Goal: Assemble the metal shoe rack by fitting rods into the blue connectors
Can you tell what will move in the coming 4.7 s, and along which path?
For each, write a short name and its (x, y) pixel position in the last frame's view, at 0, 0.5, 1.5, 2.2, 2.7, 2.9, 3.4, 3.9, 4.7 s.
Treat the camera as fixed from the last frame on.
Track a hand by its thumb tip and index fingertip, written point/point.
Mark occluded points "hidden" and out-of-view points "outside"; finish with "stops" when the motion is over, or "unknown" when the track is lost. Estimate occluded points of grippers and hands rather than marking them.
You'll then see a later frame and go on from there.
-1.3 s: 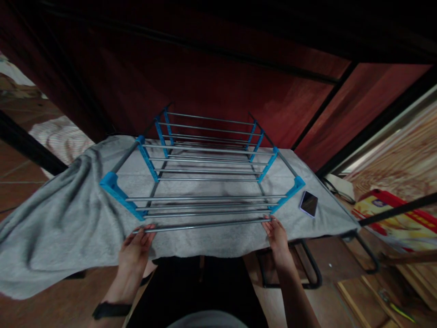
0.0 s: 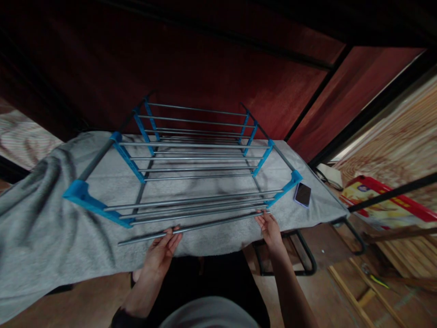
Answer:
silver metal rod: (199, 227) (201, 226) (200, 227) (204, 224) (210, 224) (209, 222) (202, 220) (205, 220) (208, 223)
left hand: (172, 235)/(168, 236) (179, 234)/(176, 230) (187, 229)/(183, 229) (189, 226)/(184, 230) (178, 225)/(175, 231) (175, 226)/(173, 229) (170, 226)/(169, 226) (171, 227)/(170, 227) (171, 225)/(169, 231)
right hand: (264, 213)/(266, 215) (259, 214)/(261, 216) (255, 215)/(256, 216) (256, 220)/(256, 219) (259, 218)/(259, 217) (259, 216)/(260, 215) (258, 212)/(259, 213) (258, 212)/(260, 215) (257, 218)/(258, 218)

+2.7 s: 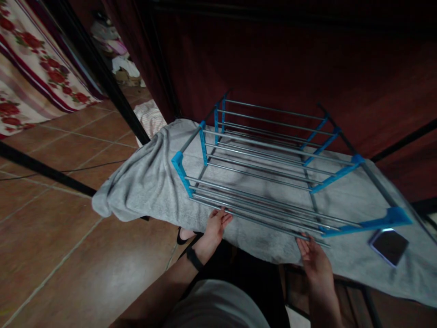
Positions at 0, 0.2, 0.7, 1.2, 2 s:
silver metal rod: (253, 220) (252, 218) (246, 213) (249, 214) (251, 219)

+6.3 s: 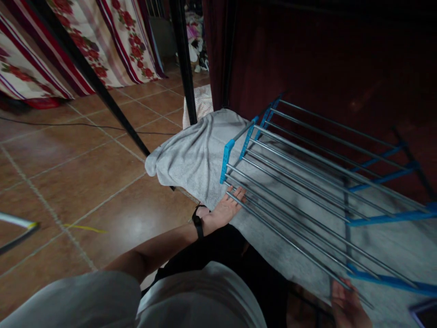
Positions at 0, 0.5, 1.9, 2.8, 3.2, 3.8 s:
silver metal rod: (287, 240) (274, 225) (277, 221) (273, 219) (268, 219) (265, 218)
left hand: (233, 209)/(239, 199) (244, 205)/(242, 203) (241, 202)/(244, 201) (247, 204)/(250, 202) (250, 209)/(251, 207) (254, 211)/(252, 207)
right hand: (344, 281)/(340, 268) (347, 278)/(343, 276) (394, 292)/(379, 288) (375, 290)/(377, 286) (341, 270)/(339, 270) (330, 260)/(328, 264)

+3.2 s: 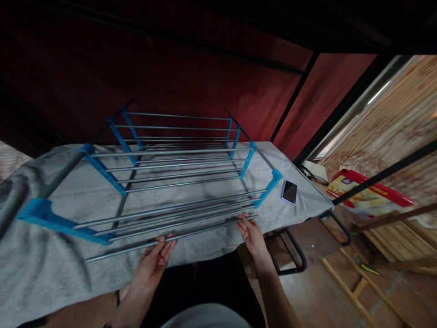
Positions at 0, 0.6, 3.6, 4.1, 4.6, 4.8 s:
silver metal rod: (183, 235) (182, 236) (194, 232) (194, 233) (185, 237) (187, 236)
right hand: (245, 219)/(247, 218) (238, 219)/(241, 220) (255, 214)/(257, 215) (258, 215)/(262, 217) stops

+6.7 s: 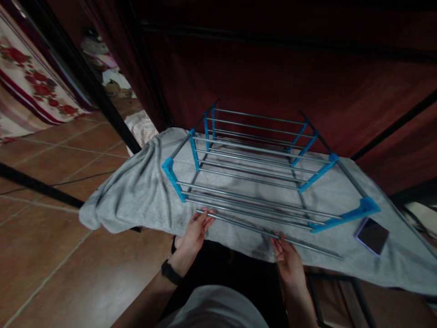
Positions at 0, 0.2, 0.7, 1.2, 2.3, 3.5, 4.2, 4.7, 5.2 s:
silver metal rod: (263, 232) (262, 232) (265, 235) (267, 234) (269, 237) (270, 237) (246, 225) (243, 225) (242, 224)
left hand: (206, 213)/(205, 212) (204, 210)/(204, 210) (209, 217)/(210, 214) (207, 225)/(218, 219) (212, 229)/(227, 224) (214, 230)/(228, 225) (212, 223)/(221, 220) stops

